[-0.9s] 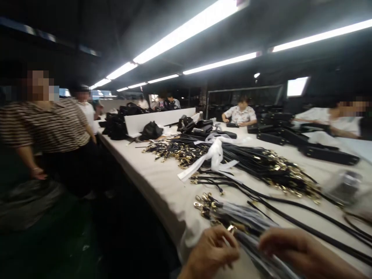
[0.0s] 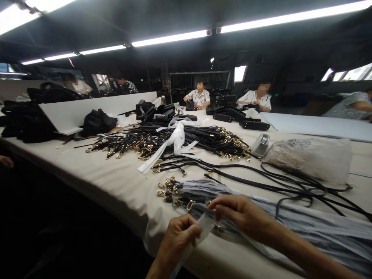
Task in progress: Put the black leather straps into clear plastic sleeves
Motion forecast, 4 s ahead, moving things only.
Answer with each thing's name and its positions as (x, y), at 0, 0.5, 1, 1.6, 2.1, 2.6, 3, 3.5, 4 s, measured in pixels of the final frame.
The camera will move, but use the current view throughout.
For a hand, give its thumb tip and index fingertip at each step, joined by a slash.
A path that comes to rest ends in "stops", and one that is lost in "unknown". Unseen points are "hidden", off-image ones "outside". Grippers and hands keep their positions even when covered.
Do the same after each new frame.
black leather strap with gold clasps: (279, 205) (275, 206) (273, 205) (273, 205) (277, 207) (276, 209) (291, 222) (331, 266) (237, 239)
clear plastic sleeve: (195, 239) (194, 243) (194, 244) (195, 246) (196, 248) (185, 262) (181, 264) (199, 250) (179, 249)
left hand: (202, 225)/(196, 236) (198, 230)/(202, 243) (195, 234)/(204, 247) (198, 239)/(193, 247) (202, 246)/(209, 244) (196, 251)/(200, 251) (193, 261)/(201, 246) (207, 260)/(205, 242) (189, 253)/(187, 249)
right hand: (213, 210)/(210, 215) (221, 224)/(208, 225) (218, 225)/(207, 229) (219, 228)/(209, 231) (222, 230)/(216, 234) (217, 247)/(216, 239) (224, 243)/(234, 253) (213, 257)/(207, 260) (234, 241)/(240, 252)

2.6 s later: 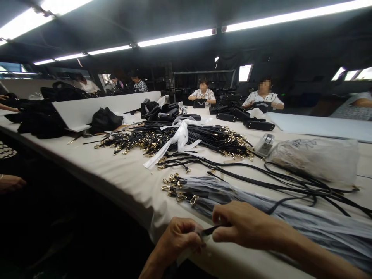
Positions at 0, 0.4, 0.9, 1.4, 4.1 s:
black leather strap with gold clasps: (278, 204) (292, 216) (329, 257) (239, 231) (185, 150)
clear plastic sleeve: (189, 250) (186, 251) (202, 239) (183, 238) (120, 247)
left hand: (200, 241)/(203, 241) (197, 250)/(204, 237) (209, 249)/(208, 233) (193, 242)/(191, 239) (120, 231)/(127, 230)
right hand: (219, 237)/(219, 230) (227, 233)/(235, 243) (216, 246)/(210, 249) (236, 233)/(241, 242) outside

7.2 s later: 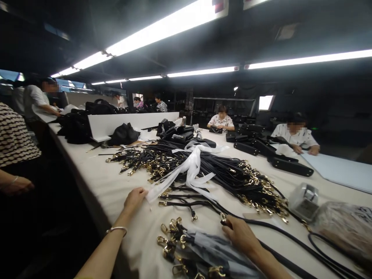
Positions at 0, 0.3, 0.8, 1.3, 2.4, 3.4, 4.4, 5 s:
black leather strap with gold clasps: (279, 257) (267, 268) outside hidden hidden hidden outside hidden
clear plastic sleeve: (171, 177) (170, 164) (123, 204) outside outside outside outside outside
left hand: (149, 191)/(145, 197) (146, 183)/(143, 189) unknown
right hand: (227, 228)/(228, 230) (228, 215)/(235, 227) (324, 111)/(328, 120) outside outside outside outside outside

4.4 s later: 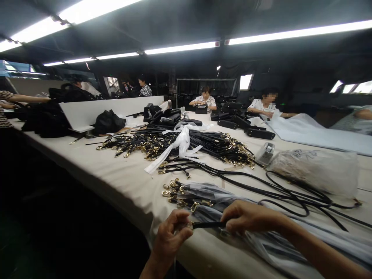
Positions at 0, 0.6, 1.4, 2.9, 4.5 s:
black leather strap with gold clasps: (273, 202) (287, 211) (286, 212) (263, 212) (168, 167)
clear plastic sleeve: (181, 236) (204, 230) (202, 235) (192, 243) (79, 271)
left hand: (190, 230)/(188, 216) (217, 238)/(217, 217) (201, 238)/(201, 240) (196, 249)/(198, 247) (91, 236)/(97, 235)
right hand: (230, 233)/(225, 233) (229, 239)/(217, 232) (224, 238)/(214, 236) (220, 250)/(224, 254) outside/(232, 2)

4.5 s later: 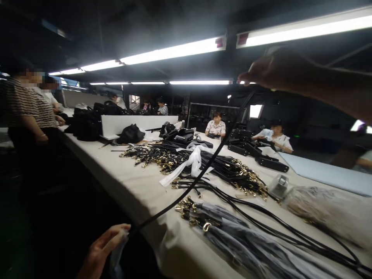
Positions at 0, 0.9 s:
black leather strap with gold clasps: (201, 177) (199, 126)
clear plastic sleeve: (118, 254) (170, 202)
left hand: (130, 226)/(130, 229) (193, 126)/(188, 128)
right hand: (240, 80)/(248, 86) outside

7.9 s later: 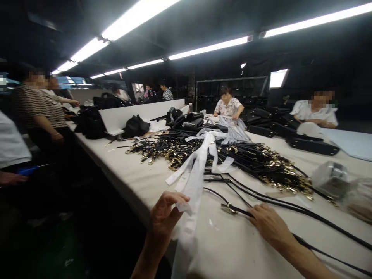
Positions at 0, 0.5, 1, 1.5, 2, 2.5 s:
black leather strap with gold clasps: (302, 243) outside outside outside hidden hidden
clear plastic sleeve: (185, 225) outside outside outside outside outside

